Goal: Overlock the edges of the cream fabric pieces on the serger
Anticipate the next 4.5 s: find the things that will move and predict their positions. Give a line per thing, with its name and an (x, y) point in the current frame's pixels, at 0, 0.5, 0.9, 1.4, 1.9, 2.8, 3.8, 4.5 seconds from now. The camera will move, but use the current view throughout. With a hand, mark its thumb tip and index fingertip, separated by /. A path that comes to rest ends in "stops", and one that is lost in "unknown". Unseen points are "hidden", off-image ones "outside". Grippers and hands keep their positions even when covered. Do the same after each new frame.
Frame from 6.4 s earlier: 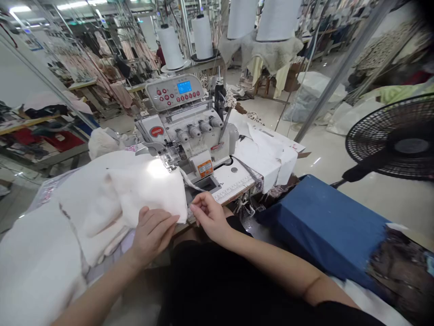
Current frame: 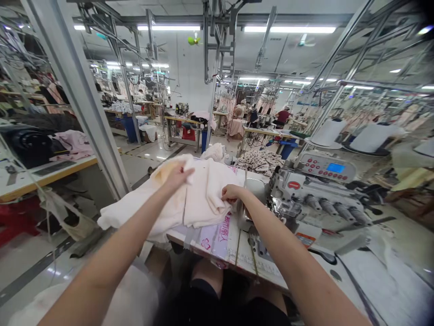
cream fabric piece: (180, 195) (199, 184) (199, 187) (208, 189) (211, 189) (189, 191) (171, 227) (189, 253)
right hand: (219, 196)/(222, 199) (219, 203)/(223, 199) (218, 184)/(220, 180) (221, 174)/(220, 168) (219, 172)/(220, 171) (208, 173)/(210, 173) (182, 241)/(183, 232) (216, 238)/(228, 244)

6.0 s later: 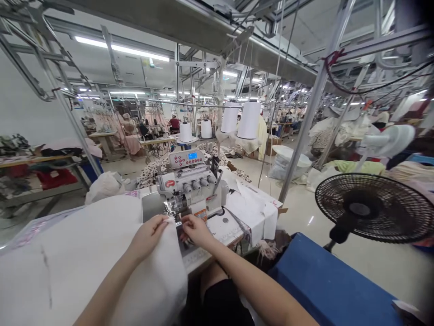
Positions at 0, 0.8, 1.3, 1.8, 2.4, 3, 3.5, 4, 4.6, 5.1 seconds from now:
cream fabric piece: (157, 276) (157, 278) (155, 278) (160, 274) (145, 277) (138, 277) (141, 270) (138, 261) (155, 264) (148, 265)
left hand: (167, 222)/(171, 222) (168, 221)/(171, 221) (166, 222)/(169, 222) (164, 215)/(166, 214) (150, 223)/(148, 228) (142, 245)/(144, 245) (146, 221)/(138, 223) (147, 199)/(138, 203) (166, 226)/(171, 219) (159, 233)/(156, 213)
right hand: (183, 228)/(179, 222) (192, 227)/(189, 220) (177, 222)/(178, 223) (181, 214)/(179, 216) (174, 268)/(185, 269) (183, 278)/(181, 276) (182, 266)/(182, 275) (180, 252)/(183, 263) (172, 276)/(177, 276) (172, 255)/(175, 251)

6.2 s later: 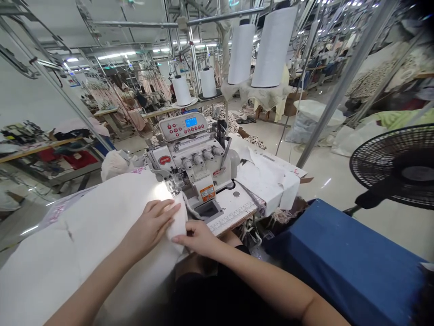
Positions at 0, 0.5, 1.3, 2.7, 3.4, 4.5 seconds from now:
cream fabric piece: (139, 231) (138, 223) (133, 221) (114, 232) (114, 220) (100, 209)
left hand: (170, 221)/(181, 207) (170, 219)/(181, 205) (172, 216)/(183, 204) (172, 253)/(178, 250) (142, 238)/(168, 214) (156, 181)/(156, 175)
right hand: (173, 241)/(184, 242) (170, 243)/(175, 242) (174, 229)/(182, 234) (183, 251)/(178, 252) (188, 235)/(188, 239) (201, 220)/(197, 222)

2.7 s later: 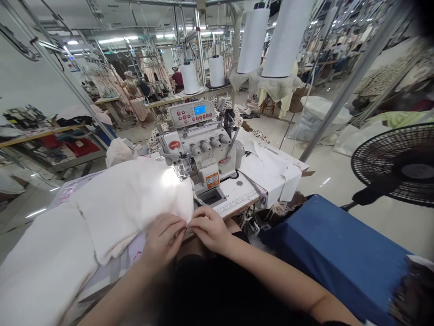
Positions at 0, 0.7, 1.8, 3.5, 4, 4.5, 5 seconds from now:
cream fabric piece: (132, 204) (131, 194) (114, 187) hidden hidden outside outside
cream fabric piece: (47, 254) (47, 254) (47, 254) (47, 254) (56, 263) (79, 254) (82, 242)
left hand: (181, 229)/(188, 225) (153, 215)/(176, 196) (164, 166)/(163, 161) unknown
right hand: (192, 226)/(187, 227) (197, 213)/(196, 216) (206, 204)/(202, 205) unknown

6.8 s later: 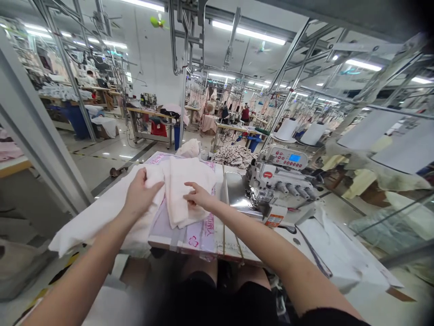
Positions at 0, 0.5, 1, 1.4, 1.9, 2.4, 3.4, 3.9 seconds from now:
cream fabric piece: (173, 188) (168, 192) (165, 189) (164, 190) (162, 188) (130, 185) (200, 200) (186, 167)
left hand: (165, 183)/(157, 173) (182, 216)/(177, 207) (184, 195)/(183, 189) (186, 194)/(185, 190) (172, 136)/(170, 137) (205, 39)/(195, 43) (201, 118)/(190, 116) (222, 55)/(217, 52)
right hand: (185, 197)/(184, 185) (186, 214)/(186, 202) (190, 199)/(186, 197) (188, 190)/(188, 189) (182, 155)/(184, 149) (197, 180)/(206, 186) (272, 187)/(283, 197) (298, 193)/(281, 169)

